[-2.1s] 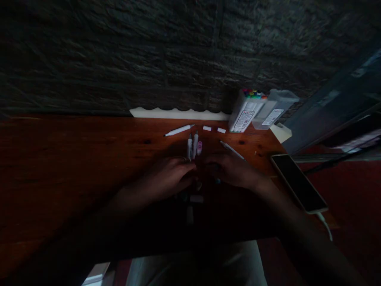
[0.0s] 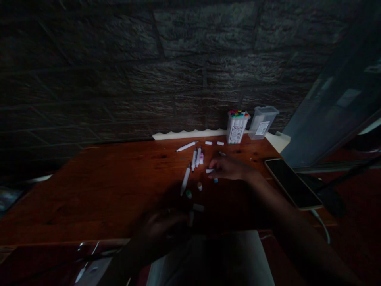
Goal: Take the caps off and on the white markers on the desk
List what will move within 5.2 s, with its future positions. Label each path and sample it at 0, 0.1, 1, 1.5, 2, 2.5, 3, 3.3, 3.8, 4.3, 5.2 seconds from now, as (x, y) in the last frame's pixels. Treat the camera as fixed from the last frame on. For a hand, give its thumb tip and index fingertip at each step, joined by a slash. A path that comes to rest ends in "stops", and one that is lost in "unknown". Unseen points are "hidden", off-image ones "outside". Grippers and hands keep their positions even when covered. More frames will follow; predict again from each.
white marker with green tip: (185, 180) (185, 180) (185, 180) (185, 180) (185, 180) (185, 180) (185, 180) (185, 180) (185, 180) (185, 180) (176, 168)
white cap with brown end: (198, 207) (198, 207) (198, 207) (198, 207) (202, 188) (206, 171) stops
white cap with green end: (191, 218) (191, 218) (187, 201) (184, 205) (185, 209) (187, 205) (189, 203) (182, 195) (170, 183) (198, 158) (192, 173)
right hand: (210, 176)/(211, 173) (210, 173)/(211, 170) (223, 153)/(225, 156) (204, 183)/(203, 180) unknown

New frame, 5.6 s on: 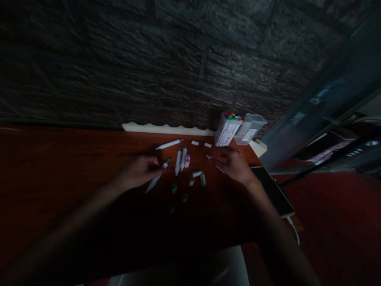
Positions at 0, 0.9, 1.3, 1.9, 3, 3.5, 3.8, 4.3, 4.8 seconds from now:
white marker with teal tip: (218, 165) (182, 169) (154, 149) (147, 166) (121, 154) (137, 144) (148, 147) (164, 155) (187, 161)
white cap with teal end: (197, 173) (197, 173) (197, 173) (197, 173) (197, 173) (199, 164) (197, 163) (194, 165) (208, 153)
white cap with teal end: (203, 180) (203, 180) (203, 180) (205, 169) (101, 138) (117, 126) (128, 130) (142, 147) (167, 167)
left hand: (165, 170)/(160, 173) (176, 163)/(179, 160) (146, 136)/(146, 140) (157, 155)/(167, 147) (103, 126)/(112, 152) (123, 132)/(137, 137) (141, 134)/(151, 138) (166, 153)/(163, 149) (182, 170)/(182, 164)
right hand: (210, 162)/(210, 157) (193, 172)/(187, 167) (200, 179)/(199, 171) (204, 169)/(205, 166) (202, 165)/(199, 160) (202, 169)/(200, 165) (199, 171)/(197, 161) (196, 172)/(191, 164) (197, 158)/(194, 160)

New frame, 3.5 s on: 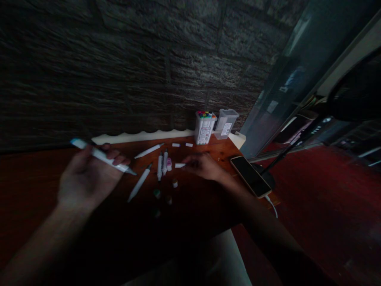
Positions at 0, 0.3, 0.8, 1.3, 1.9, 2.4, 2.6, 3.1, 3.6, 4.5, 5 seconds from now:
white marker with teal tip: (106, 158) (118, 159) (138, 163) (163, 164) (198, 162) (211, 143) (226, 93) hidden hidden hidden hidden
white cap with teal end: (180, 165) (176, 165) (172, 168) (184, 154) hidden hidden hidden hidden hidden hidden hidden
white cap with teal end: (78, 143) (93, 145) (111, 160) (142, 175) hidden hidden hidden hidden hidden hidden hidden
clear plastic container: (226, 124) (226, 124) (226, 124) (226, 124) (226, 124) (226, 124) (226, 124) (226, 124) (219, 125) (200, 149) (204, 148)
plastic box full of colored markers: (205, 128) (205, 128) (205, 128) (205, 128) (205, 128) (205, 128) (205, 128) (205, 128) (205, 128) (205, 128) (214, 126)
left hand: (88, 148)/(104, 151) (109, 147)/(122, 149) (140, 162)/(138, 158) (161, 175)/(160, 169) (135, 162)/(141, 163) (136, 164)/(141, 164) (134, 163)/(141, 163) (136, 165)/(143, 164) (137, 165)/(144, 162) (134, 163)/(140, 161) (125, 161)/(132, 158)
right hand: (184, 170)/(181, 167) (178, 172)/(175, 163) (175, 174)/(169, 168) (173, 160)/(172, 163) (212, 134)/(206, 152) (229, 112)/(222, 127) (250, 57)/(238, 81) (211, 93)/(210, 100) (223, 118)/(226, 123) (208, 113)/(216, 107) unknown

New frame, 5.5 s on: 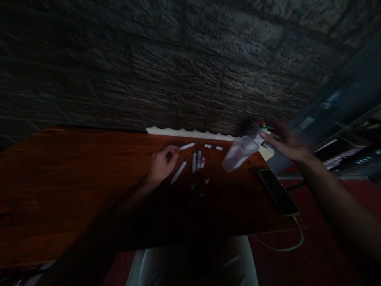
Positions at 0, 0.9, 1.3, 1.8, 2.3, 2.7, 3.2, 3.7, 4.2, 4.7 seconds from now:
white marker with purple tip: (194, 162) (194, 162) (191, 165) (187, 155) (189, 159) (186, 155) (186, 158) (183, 156) (179, 150) (181, 152)
white cap with purple end: (219, 148) (219, 148) (221, 150) (224, 154) (227, 157) (226, 158) (225, 157) (227, 158) hidden hidden
white cap with purple end: (208, 145) (208, 145) (208, 145) (208, 145) (208, 145) (208, 145) (217, 152) (220, 152) (221, 152) hidden
clear plastic container: (239, 154) (243, 137) stops
left hand: (178, 151)/(179, 150) (185, 154)/(184, 155) (199, 157)/(194, 158) (187, 152)/(188, 148) (188, 152)/(191, 146) (184, 147)/(187, 143) (187, 151)/(189, 147) (186, 150)/(186, 146) (180, 143)/(180, 140) (184, 147)/(182, 143)
right hand: (258, 135)/(262, 123) (243, 141)/(253, 130) (210, 148)/(208, 142) (220, 156)/(215, 154) (222, 155)/(218, 152) (220, 157)/(217, 154) (219, 156)/(218, 153) (221, 155)/(220, 152) (224, 153)/(222, 155) (219, 160)/(217, 161)

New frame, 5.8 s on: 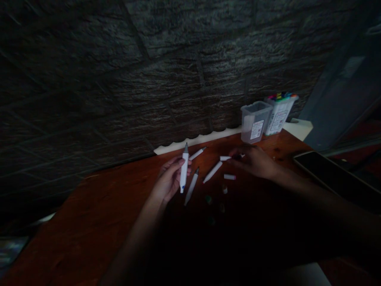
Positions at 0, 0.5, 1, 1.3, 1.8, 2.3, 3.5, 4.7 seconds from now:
white marker with purple tip: (184, 168) (193, 186) (194, 183) (194, 183) (187, 175) (181, 167) (179, 174) (172, 166)
white marker with brown tip: (197, 153) (197, 153) (197, 153) (197, 153) (197, 153) (197, 153) (209, 171) (231, 198)
white cap with pink end: (225, 158) (223, 159) (228, 166) stops
left hand: (186, 162)/(187, 159) (199, 175)/(200, 170) (198, 175)/(200, 169) (199, 174)/(200, 168) (191, 167)/(192, 163) (180, 160)/(182, 156) (178, 168)/(176, 159) (170, 158)/(168, 154)
right hand: (230, 162)/(230, 161) (229, 162)/(227, 156) (232, 165)/(228, 165) (231, 166)/(225, 163) (242, 158)/(237, 160) (241, 157)/(235, 152) (217, 180)/(211, 172) (245, 202)/(241, 203)

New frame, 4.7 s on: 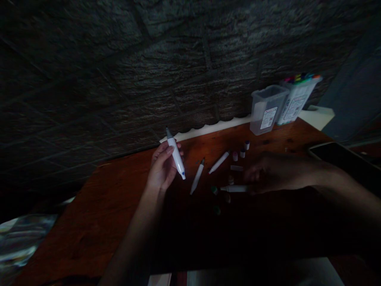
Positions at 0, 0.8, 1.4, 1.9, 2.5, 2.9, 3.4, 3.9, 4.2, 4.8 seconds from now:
white marker with purple tip: (176, 156) (193, 169) (197, 180) (203, 187) (173, 161) (159, 161) (169, 164) (172, 160) (186, 157) (252, 138)
white marker with brown tip: (237, 188) (242, 197) stops
white cap with purple end: (247, 145) (247, 145) (236, 140) (219, 163) (161, 145) (139, 155) (145, 158) (149, 160) (161, 154) (269, 116)
white cap with purple end: (243, 153) (243, 153) (243, 153) (243, 153) (243, 153) (233, 150) (200, 172) (207, 165) (208, 162) (235, 160)
left hand: (175, 147)/(172, 143) (193, 160)/(193, 152) (201, 172)/(204, 163) (210, 179)/(214, 167) (158, 140)/(168, 149) (133, 149)/(142, 157) (139, 150)/(149, 165) (142, 150)/(154, 165) (155, 143)/(170, 157) (195, 153)/(203, 153)
right hand: (252, 193)/(248, 194) (249, 150)/(248, 131) (239, 142)/(238, 133) (226, 163)/(220, 154) (247, 141)/(250, 128) (240, 146)/(238, 143) (211, 175)/(208, 166) (218, 167)/(216, 157) (217, 166)/(217, 158) (258, 129)/(253, 130)

